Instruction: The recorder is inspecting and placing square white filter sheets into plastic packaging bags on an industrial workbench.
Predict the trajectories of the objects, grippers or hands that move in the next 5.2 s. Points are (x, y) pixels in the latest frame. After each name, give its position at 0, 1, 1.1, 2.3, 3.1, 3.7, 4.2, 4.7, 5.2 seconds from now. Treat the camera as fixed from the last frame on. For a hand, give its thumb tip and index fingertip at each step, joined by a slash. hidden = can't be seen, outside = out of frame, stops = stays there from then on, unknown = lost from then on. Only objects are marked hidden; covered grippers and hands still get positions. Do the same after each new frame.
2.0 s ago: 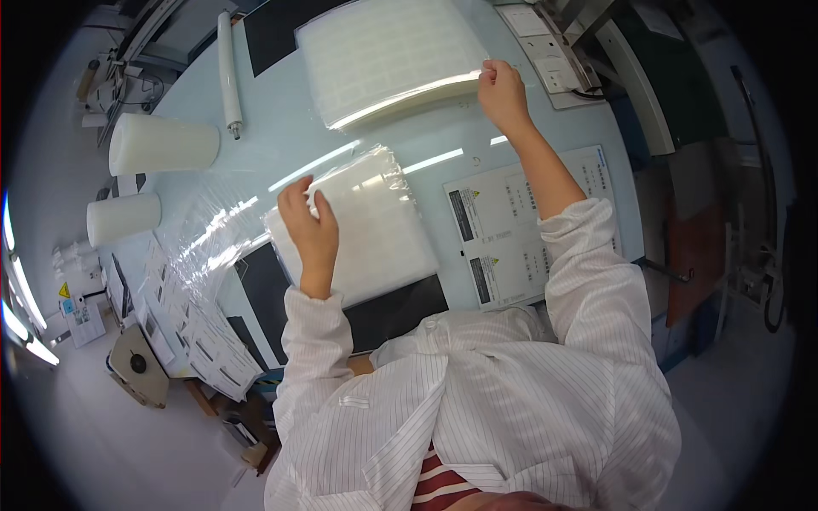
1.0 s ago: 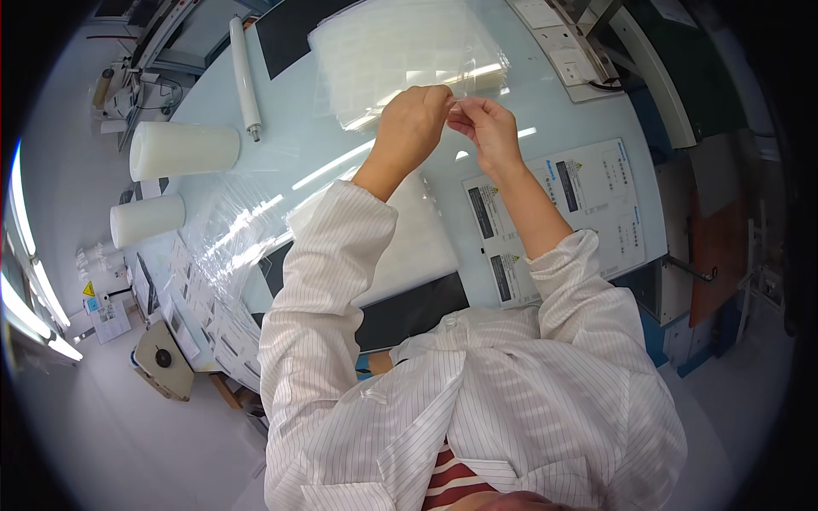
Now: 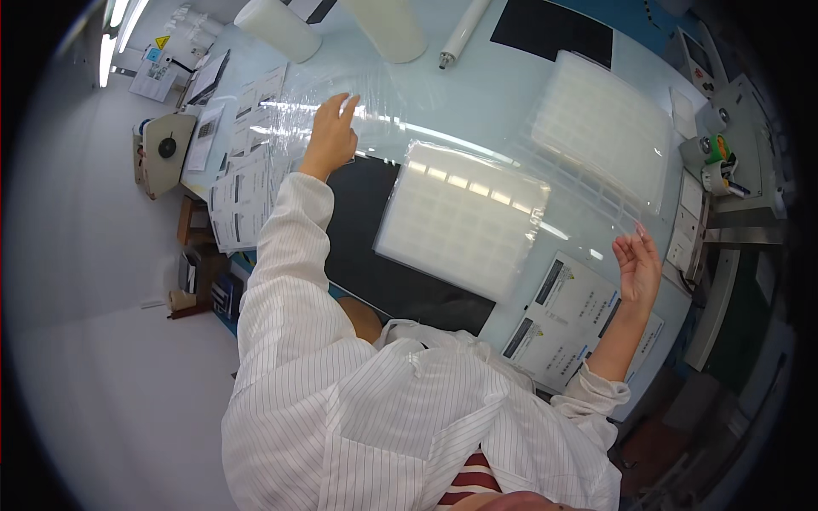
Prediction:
translucent gridded plastic sheet: (594, 160) (464, 223) (464, 224) (515, 257) stops
translucent gridded plastic sheet: hidden (606, 134) (606, 134) (608, 140) (613, 145) (617, 145) (610, 148) (615, 145) (619, 147)
left hand: (349, 120)/(356, 97) (392, 213)/(392, 216) (391, 211)/(390, 213) (620, 204)/(632, 197) (622, 207)/(637, 193) (624, 207)/(637, 187) (612, 206)/(614, 194) (615, 196)/(624, 191) (609, 188)/(621, 188)
right hand: (637, 234)/(635, 222) (504, 296)/(522, 270) (504, 296)/(523, 271) (641, 217)/(633, 214) (638, 212)/(633, 202) (638, 210)/(634, 202) (628, 215)/(623, 209) (636, 214)/(628, 207) (636, 206)/(625, 193)

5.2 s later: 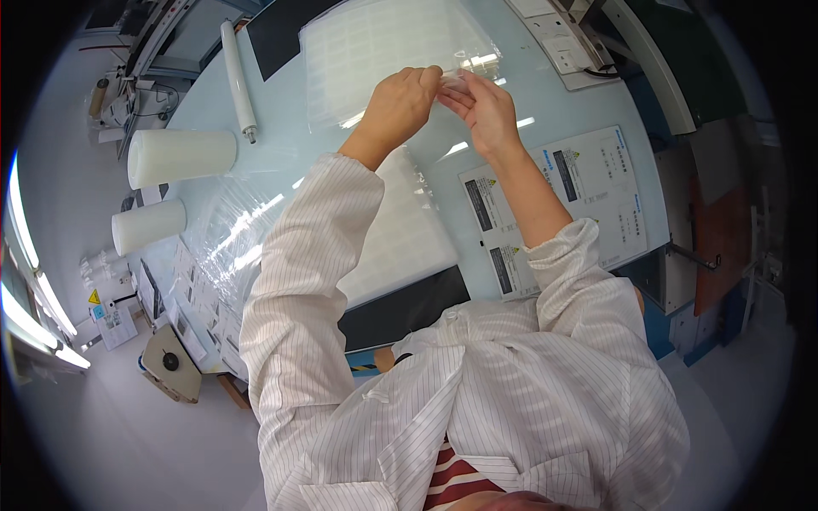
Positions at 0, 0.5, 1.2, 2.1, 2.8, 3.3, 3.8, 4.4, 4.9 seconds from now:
translucent gridded plastic sheet: (387, 57) (365, 65) (376, 86) (362, 232) (409, 237) stops
thin clear plastic film: (387, 57) (186, 188) (222, 256) (238, 235) (238, 235) (238, 235) (238, 235) (238, 235) hidden
thin clear plastic film: hidden hidden hidden hidden hidden hidden (391, 61) (403, 52) (219, 193)
left hand: (431, 89)/(438, 78) (136, 122)/(153, 112) (221, 261)/(212, 255) (317, 278)/(324, 278) (318, 244)/(310, 237) (455, 100)/(446, 77) (444, 94)/(444, 89) (423, 69)/(422, 63) (121, 178)/(130, 160)
right hand: (468, 74)/(450, 74) (469, 80)/(467, 87) (495, 88)/(489, 76) (453, 245)/(443, 204) (478, 104)/(482, 99) (473, 83)/(463, 84) (461, 77)/(450, 79) (446, 69)/(438, 78) (483, 81)/(475, 86)

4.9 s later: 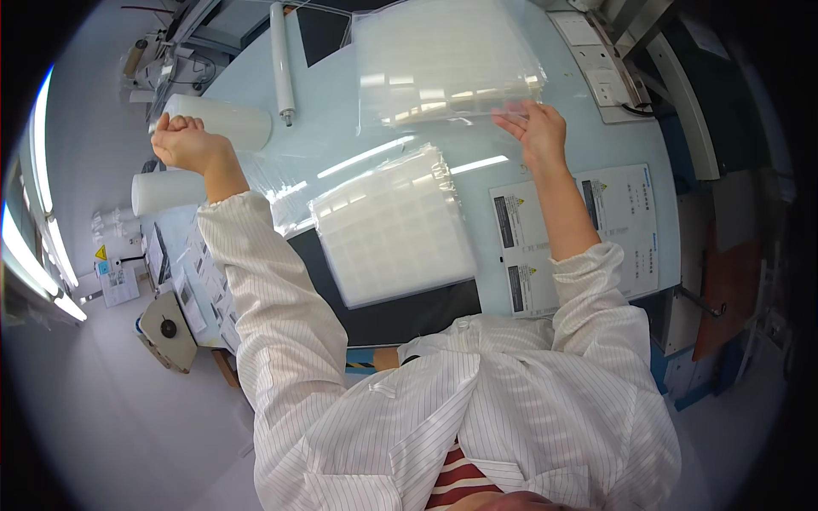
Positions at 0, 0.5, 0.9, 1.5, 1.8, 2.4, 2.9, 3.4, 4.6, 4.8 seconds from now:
translucent gridded plastic sheet: (447, 64) (447, 69) (440, 112) (388, 229) (389, 229) (431, 244) stops
translucent gridded plastic sheet: hidden hidden hidden (454, 75) (454, 75) (450, 68) (444, 73) (444, 77) (442, 91) (433, 104)
thin clear plastic film: (249, 166) (263, 199) (260, 213) (260, 213) (260, 213) (260, 213) (260, 213) (260, 213) hidden hidden
thin clear plastic film: hidden hidden hidden hidden hidden hidden (441, 72) (437, 74) (258, 205) (260, 209)
left hand: (158, 131)/(170, 114) (234, 220)/(228, 211) (356, 130)/(374, 139) (334, 271)/(338, 271) (334, 274)/(333, 275) (450, 136)/(450, 119) (489, 123)/(499, 108) (485, 118)/(493, 109) (262, 228)/(258, 209) (326, 157)/(327, 150)
right hand: (528, 101)/(520, 104) (529, 96)/(529, 96) (527, 139)/(532, 123) (459, 256)/(461, 237) (465, 253)/(476, 221) (524, 98)/(519, 100) (524, 112)/(509, 107) (519, 110)/(504, 105) (531, 123)/(526, 118) (525, 134)/(521, 121)

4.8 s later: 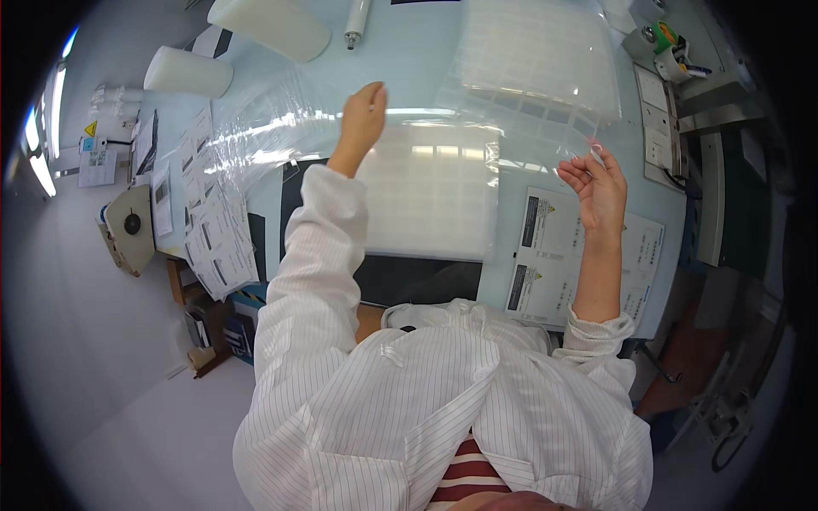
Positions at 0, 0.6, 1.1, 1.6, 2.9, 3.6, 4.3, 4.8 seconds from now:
translucent gridded plastic sheet: (524, 89) (426, 187) (478, 214) stops
translucent gridded plastic sheet: hidden (541, 64) (541, 64) (544, 62) (537, 72) (541, 71) (541, 69) (524, 80)
thin clear plastic film: hidden hidden hidden hidden hidden (509, 64) (512, 63) (282, 89)
left hand: (381, 93)/(382, 87) (348, 203)/(349, 204) (338, 211)/(329, 208) (485, 124)/(489, 115) (569, 135)/(580, 119) (558, 127)/(573, 122) (559, 117)/(571, 114) (209, 12)/(234, 0)
right hand: (588, 154)/(585, 141) (501, 241)/(506, 216) (543, 183)/(554, 169) (609, 122)/(610, 124) (589, 140)/(584, 139) (596, 138)/(582, 131) (576, 134)/(567, 128) (584, 155)/(577, 156)

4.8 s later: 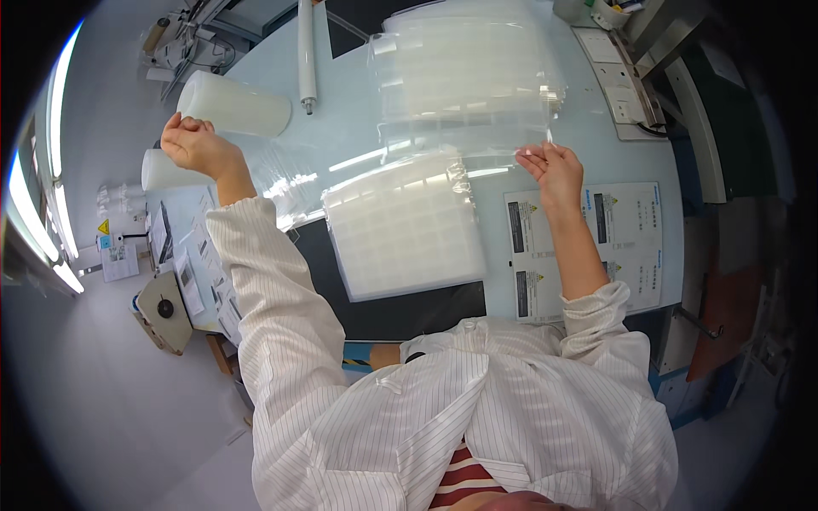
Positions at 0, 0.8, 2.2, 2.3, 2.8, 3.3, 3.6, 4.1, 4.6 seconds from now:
translucent gridded plastic sheet: (460, 92) (472, 114) (410, 226) stops
translucent gridded plastic sheet: hidden hidden (461, 74) (464, 73) (471, 75) (460, 67) (456, 77) (466, 94) (465, 98)
thin clear plastic film: (262, 166) (268, 200) (268, 200) (268, 200) (268, 200) (268, 200) hidden hidden hidden
thin clear plastic film: hidden hidden hidden hidden (459, 74) (454, 67) (282, 134) (271, 191) (265, 199)
left hand: (165, 133)/(182, 117) (382, 131)/(387, 145) (516, 140)/(520, 117) (523, 129)/(525, 108) (524, 126)/(519, 119) (509, 95)/(507, 90) (260, 70)/(267, 63) (232, 194)/(230, 186) (319, 186)/(310, 173)
right hand: (545, 142)/(540, 144) (549, 162)/(553, 137) (550, 123)/(541, 125) (547, 124)/(538, 123) (548, 121)/(548, 123) (526, 102)/(522, 97) (534, 122)/(526, 122) (557, 138)/(551, 133) (551, 151)/(546, 140)

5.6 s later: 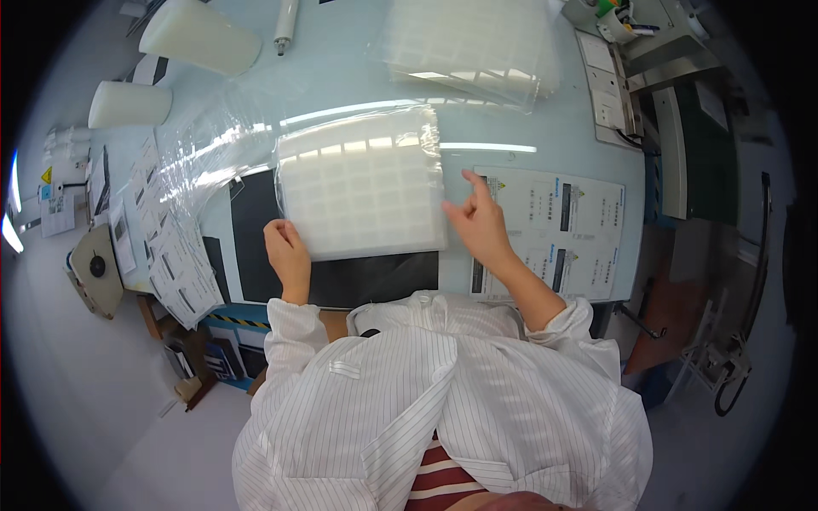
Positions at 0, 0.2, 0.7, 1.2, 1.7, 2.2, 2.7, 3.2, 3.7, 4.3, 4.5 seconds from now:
translucent gridded plastic sheet: (463, 51) (470, 47) (464, 42) (469, 50) (468, 52) (474, 49) (475, 55) (464, 67) (392, 142) (363, 183) (369, 182)
thin clear plastic film: hidden hidden hidden (457, 50) (452, 51) (248, 65) (225, 135) (216, 149) stops
left hand: (290, 224)/(283, 222) (299, 195)/(286, 187) (513, 117)/(518, 99) (501, 111)/(506, 107) (498, 117)/(509, 114) outside (208, 123)/(209, 110) (352, 70)/(347, 85) (312, 144)/(316, 146) (284, 225)/(278, 225) (293, 190)/(284, 182)
right hand: (456, 200)/(471, 170) (532, 115)/(534, 114) (530, 111)/(524, 110) (533, 113)/(519, 100) (527, 113)/(514, 99) (529, 114)/(516, 110) (548, 118)/(540, 115) (543, 128)/(535, 123) (483, 183)/(484, 154) (447, 214)/(459, 187) (537, 110)/(546, 101)

